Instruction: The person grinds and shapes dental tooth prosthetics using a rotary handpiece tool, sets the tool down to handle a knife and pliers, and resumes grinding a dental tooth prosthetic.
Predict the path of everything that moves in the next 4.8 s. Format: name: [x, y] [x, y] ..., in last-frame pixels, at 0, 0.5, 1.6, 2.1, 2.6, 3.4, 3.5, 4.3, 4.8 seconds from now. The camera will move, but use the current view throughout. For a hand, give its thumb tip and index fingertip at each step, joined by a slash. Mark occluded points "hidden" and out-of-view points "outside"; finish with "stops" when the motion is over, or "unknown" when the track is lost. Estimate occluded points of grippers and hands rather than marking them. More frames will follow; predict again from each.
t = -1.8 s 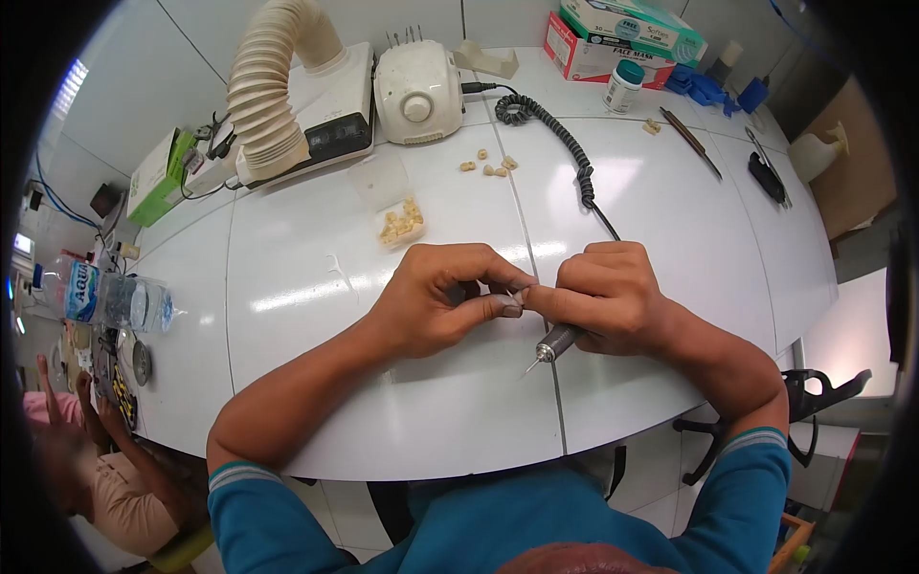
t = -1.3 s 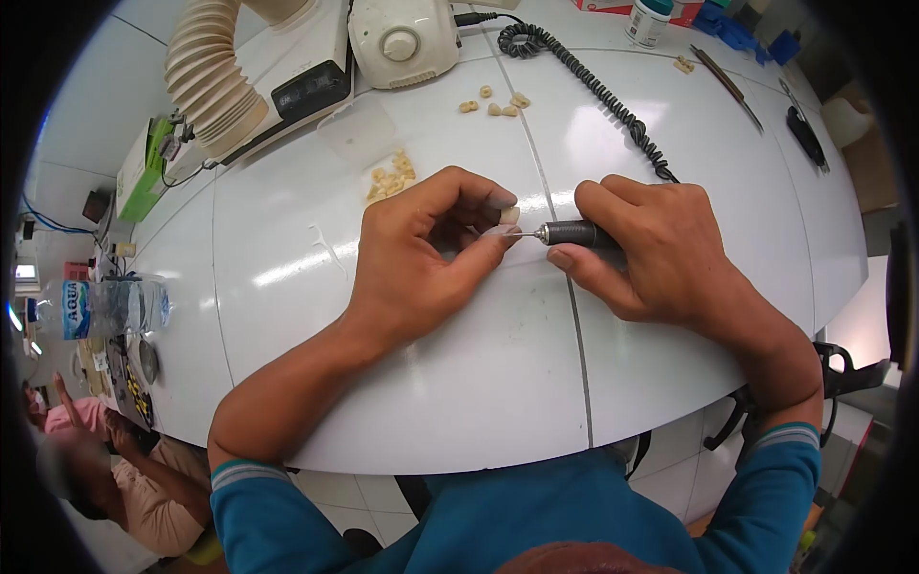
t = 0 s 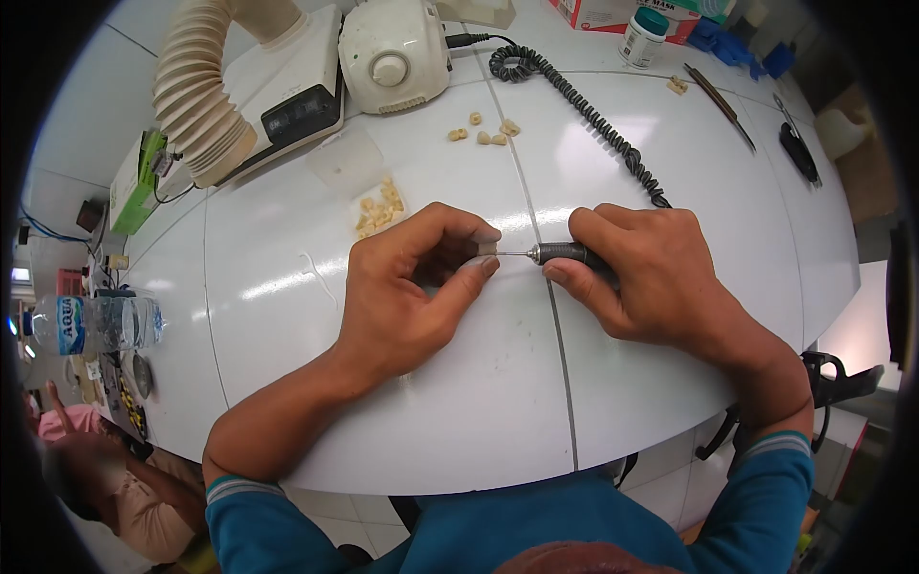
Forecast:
left hand: [480, 265]/[488, 242] [487, 266]/[483, 240] [487, 269]/[487, 237] [487, 272]/[490, 241] [493, 270]/[489, 242] [486, 278]/[488, 251] stops

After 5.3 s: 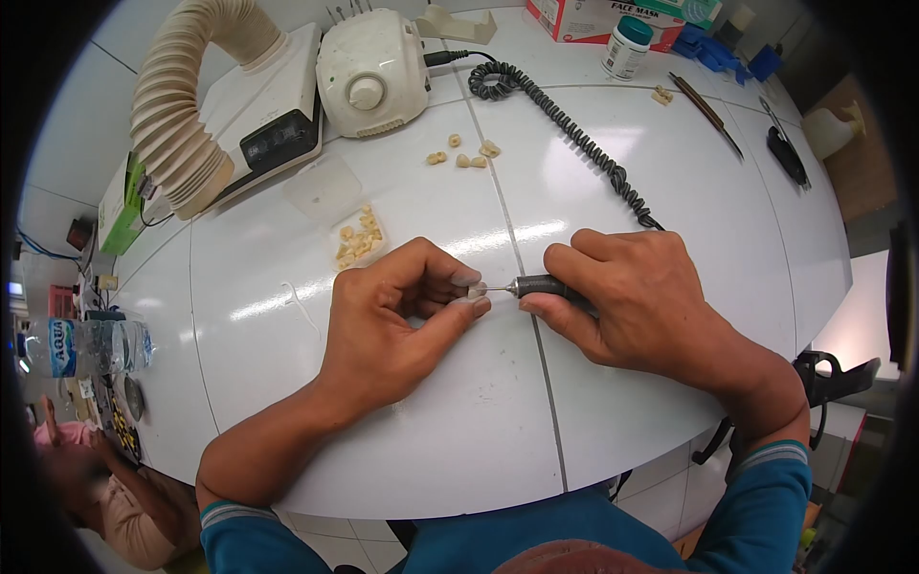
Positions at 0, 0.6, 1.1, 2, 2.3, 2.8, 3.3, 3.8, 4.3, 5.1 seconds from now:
left hand: [468, 310]/[466, 286] [465, 308]/[455, 290] [461, 312]/[457, 296] [463, 308]/[457, 285] [462, 310]/[462, 284] [459, 311]/[465, 286] [468, 310]/[468, 289] [473, 313]/[467, 288] [461, 301]/[479, 264] [468, 297]/[469, 281]

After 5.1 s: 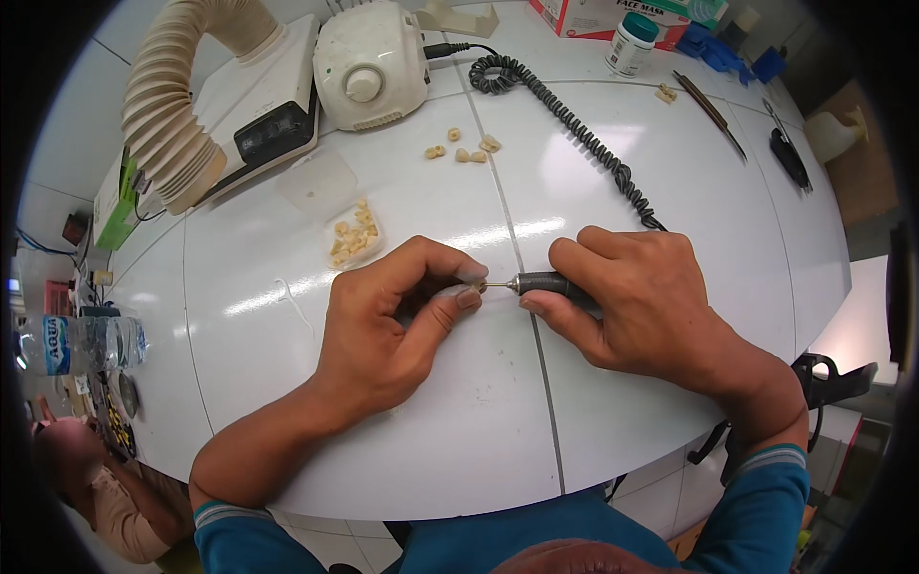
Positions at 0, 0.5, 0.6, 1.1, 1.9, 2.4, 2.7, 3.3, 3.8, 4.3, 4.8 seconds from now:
left hand: [467, 296]/[468, 279] [465, 306]/[470, 275] [463, 307]/[468, 276] [465, 305]/[470, 277] [462, 301]/[455, 283] [467, 316]/[456, 294] [469, 309]/[470, 263] [476, 308]/[464, 247] stops

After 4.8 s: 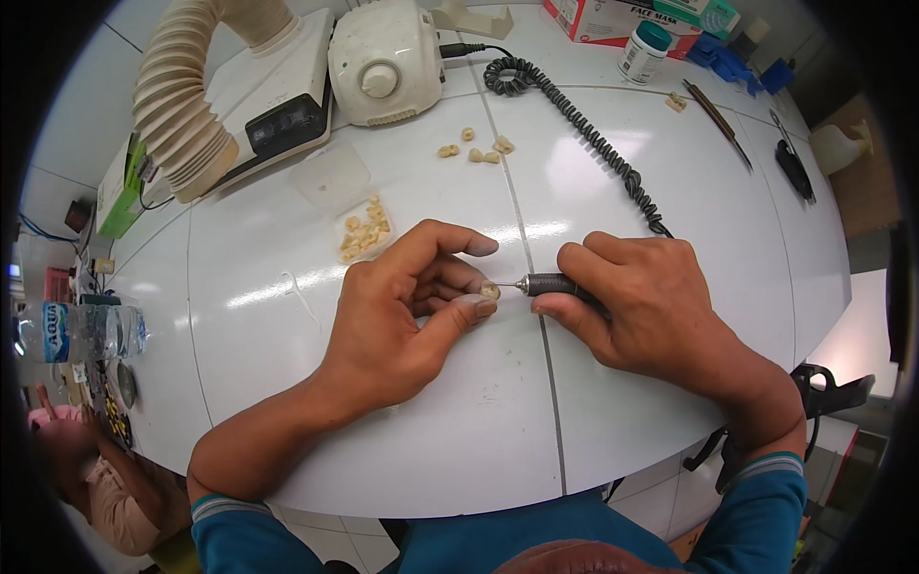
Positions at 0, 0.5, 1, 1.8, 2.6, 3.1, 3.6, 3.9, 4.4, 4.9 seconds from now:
left hand: [483, 306]/[482, 251] [479, 304]/[481, 250] [474, 305]/[478, 252] [481, 308]/[478, 280] [479, 310]/[478, 284] [488, 312]/[486, 289] [487, 311]/[484, 292] [484, 312]/[482, 289] stops

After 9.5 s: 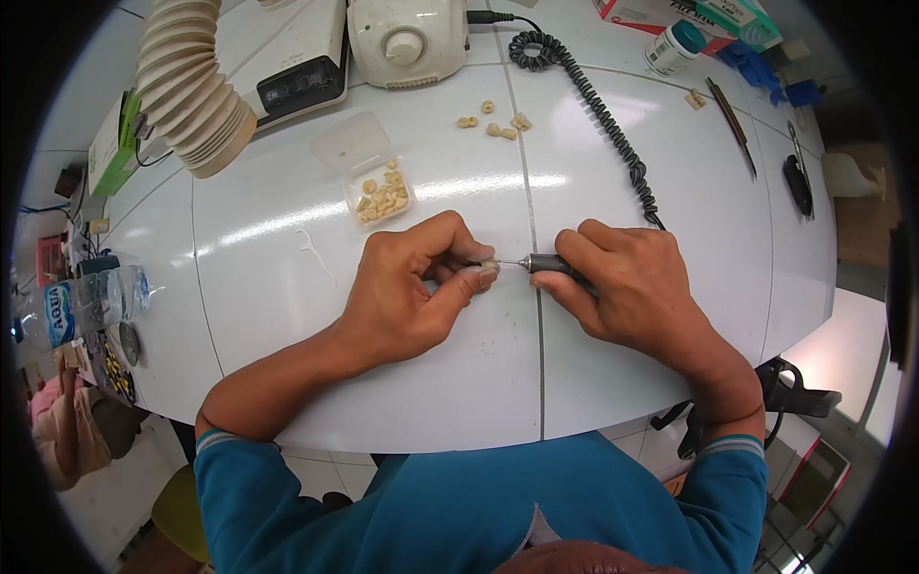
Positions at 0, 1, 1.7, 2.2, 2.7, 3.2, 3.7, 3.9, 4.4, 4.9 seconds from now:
black rotary handpiece: [554, 264] [556, 260] [552, 267] [552, 268] [552, 267] [552, 268] [552, 267] [562, 262] [566, 253] [558, 224]
small ivory tooth prosthetic: [488, 265] [489, 261] [490, 268] [488, 270] [489, 270] [489, 270] [490, 270] [492, 256] [491, 244] [482, 232]
left hand: [478, 276]/[479, 266] [487, 278]/[485, 257] [488, 280]/[483, 260] [488, 281]/[483, 261] [489, 281]/[484, 261] [489, 284]/[484, 262] [490, 281]/[484, 261] [485, 273]/[491, 250] [485, 259]/[502, 233] [472, 237]/[487, 219]
right hand: [537, 283]/[574, 265] [537, 281]/[577, 264] [534, 284]/[575, 268] [535, 287]/[575, 270] [534, 286]/[575, 269] [534, 286]/[574, 269] [536, 285]/[575, 268] [541, 281]/[580, 264] [547, 273]/[582, 258] [546, 251]/[571, 223]

